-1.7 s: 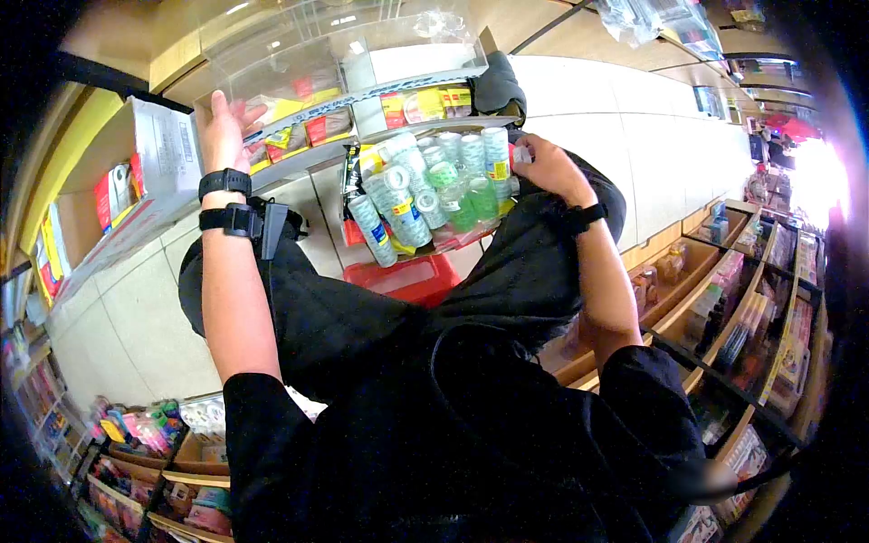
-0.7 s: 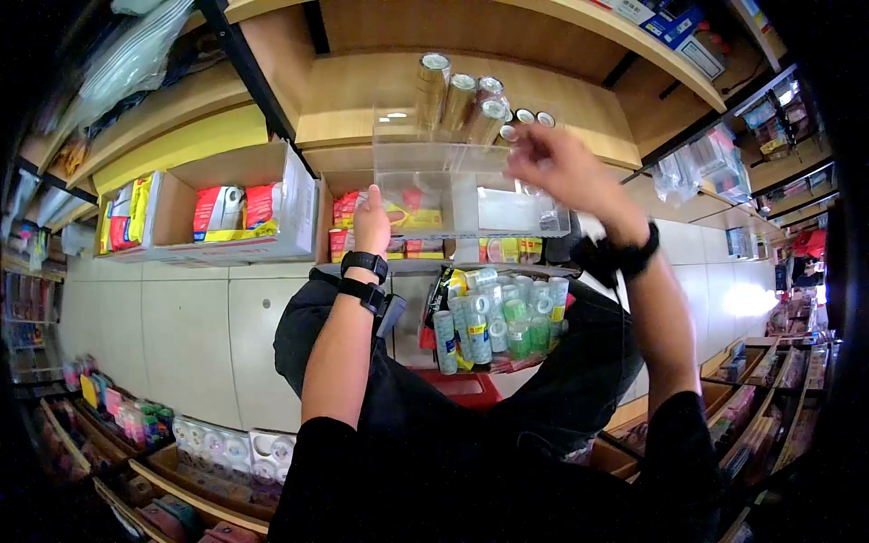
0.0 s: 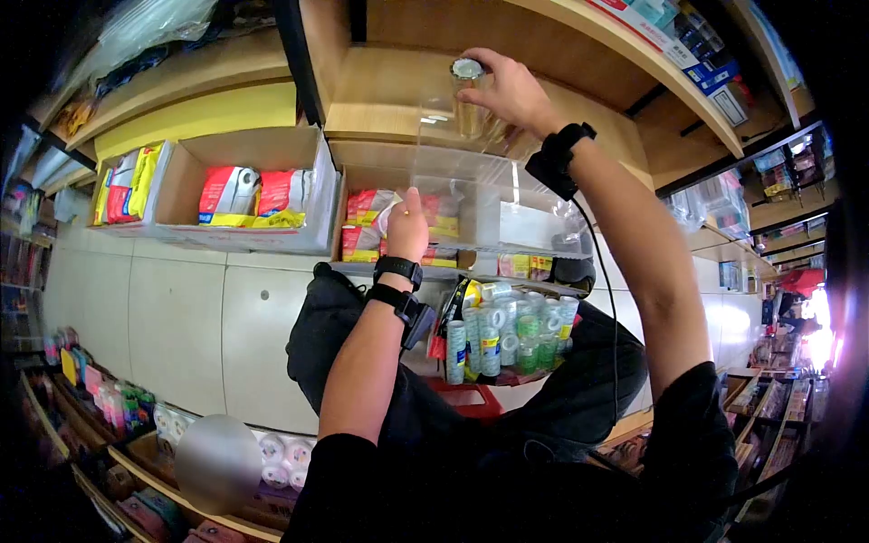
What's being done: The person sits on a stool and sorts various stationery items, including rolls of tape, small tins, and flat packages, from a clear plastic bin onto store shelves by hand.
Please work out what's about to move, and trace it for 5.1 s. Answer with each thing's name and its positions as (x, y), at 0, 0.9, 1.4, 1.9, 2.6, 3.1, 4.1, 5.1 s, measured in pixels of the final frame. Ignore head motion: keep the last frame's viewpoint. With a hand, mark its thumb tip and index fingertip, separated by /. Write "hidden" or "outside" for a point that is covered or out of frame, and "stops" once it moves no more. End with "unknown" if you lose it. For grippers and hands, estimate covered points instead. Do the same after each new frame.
gold tape roll stack: (468, 99) (460, 141) (463, 144) (482, 152) stops
pale blue tape stack with yellow label: (566, 320) (566, 320) (566, 320) (566, 320) (566, 320) (566, 320) (585, 319) (610, 310)
right hand: (466, 91)/(468, 57) (450, 142)/(436, 123) (459, 132)/(453, 128) (535, 95)/(525, 76) (648, 326)/(644, 320) (588, 314)/(590, 302) (595, 314)/(604, 302) (641, 311)/(641, 310)

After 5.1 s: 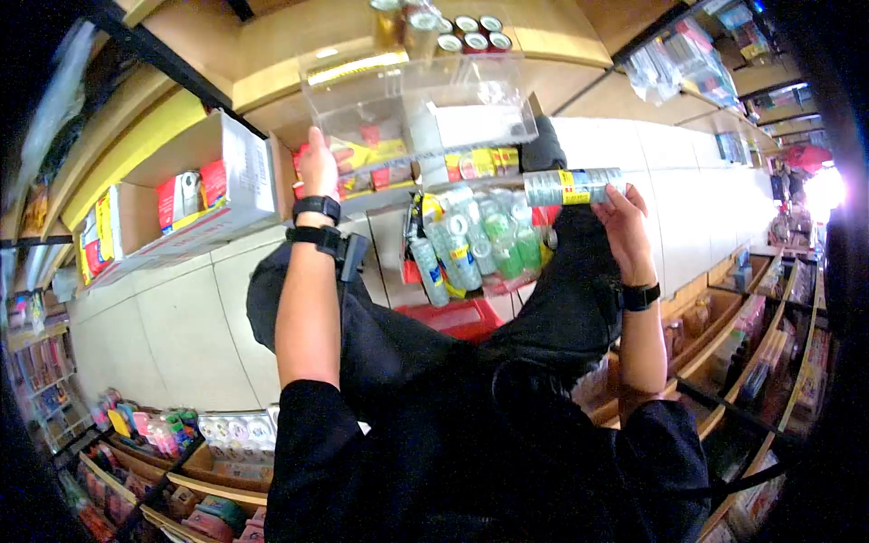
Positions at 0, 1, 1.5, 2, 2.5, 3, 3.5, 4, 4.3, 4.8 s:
pale blue tape stack with yellow label: (573, 187) (331, 96) (323, 98) stops
right hand: (611, 181)/(612, 181) (324, 89)/(331, 65) (316, 99)/(319, 71) (358, 93)/(356, 68) (381, 129)/(376, 115) (387, 103)/(390, 96) (470, 88)/(473, 90) (534, 117)/(530, 101) (500, 226)/(496, 201) (474, 230)/(462, 210)

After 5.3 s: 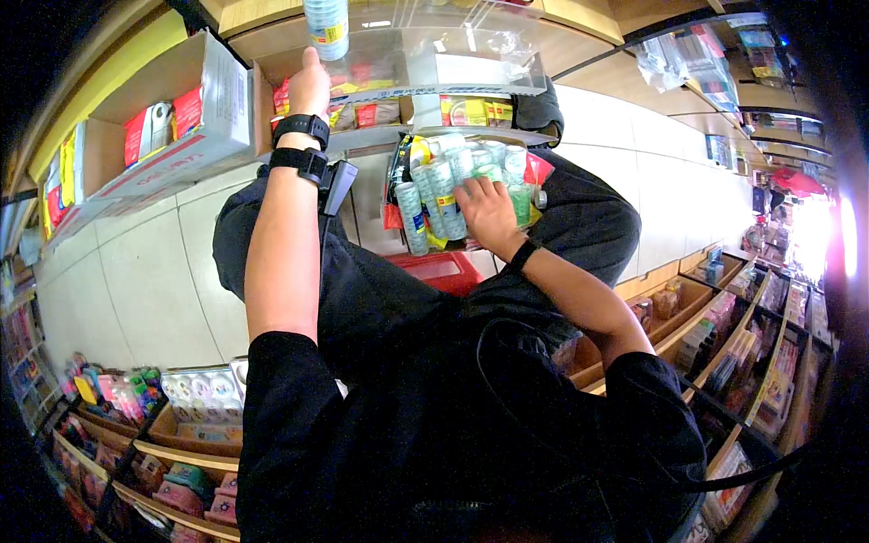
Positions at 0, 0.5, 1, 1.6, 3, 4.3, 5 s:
pale blue tape stack with yellow label: (447, 201) (447, 201) (447, 201) (447, 201) (489, 126) (371, 10) (371, 14)
right hand: (468, 202)/(463, 190) (473, 202)/(467, 186) (537, 167)/(538, 165) (531, 173)/(532, 173) (510, 122)/(520, 111) outside (427, 198)/(423, 176)

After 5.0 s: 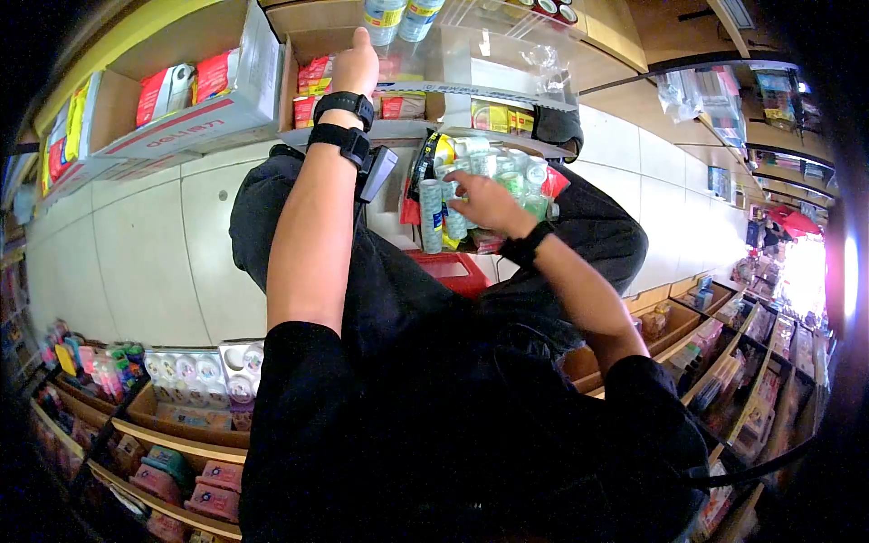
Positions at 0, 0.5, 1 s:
pale blue tape stack with blue label: (432, 216) (433, 215) (504, 103)
right hand: (454, 197)/(451, 175) (433, 207)/(444, 189) (531, 87)/(546, 78)

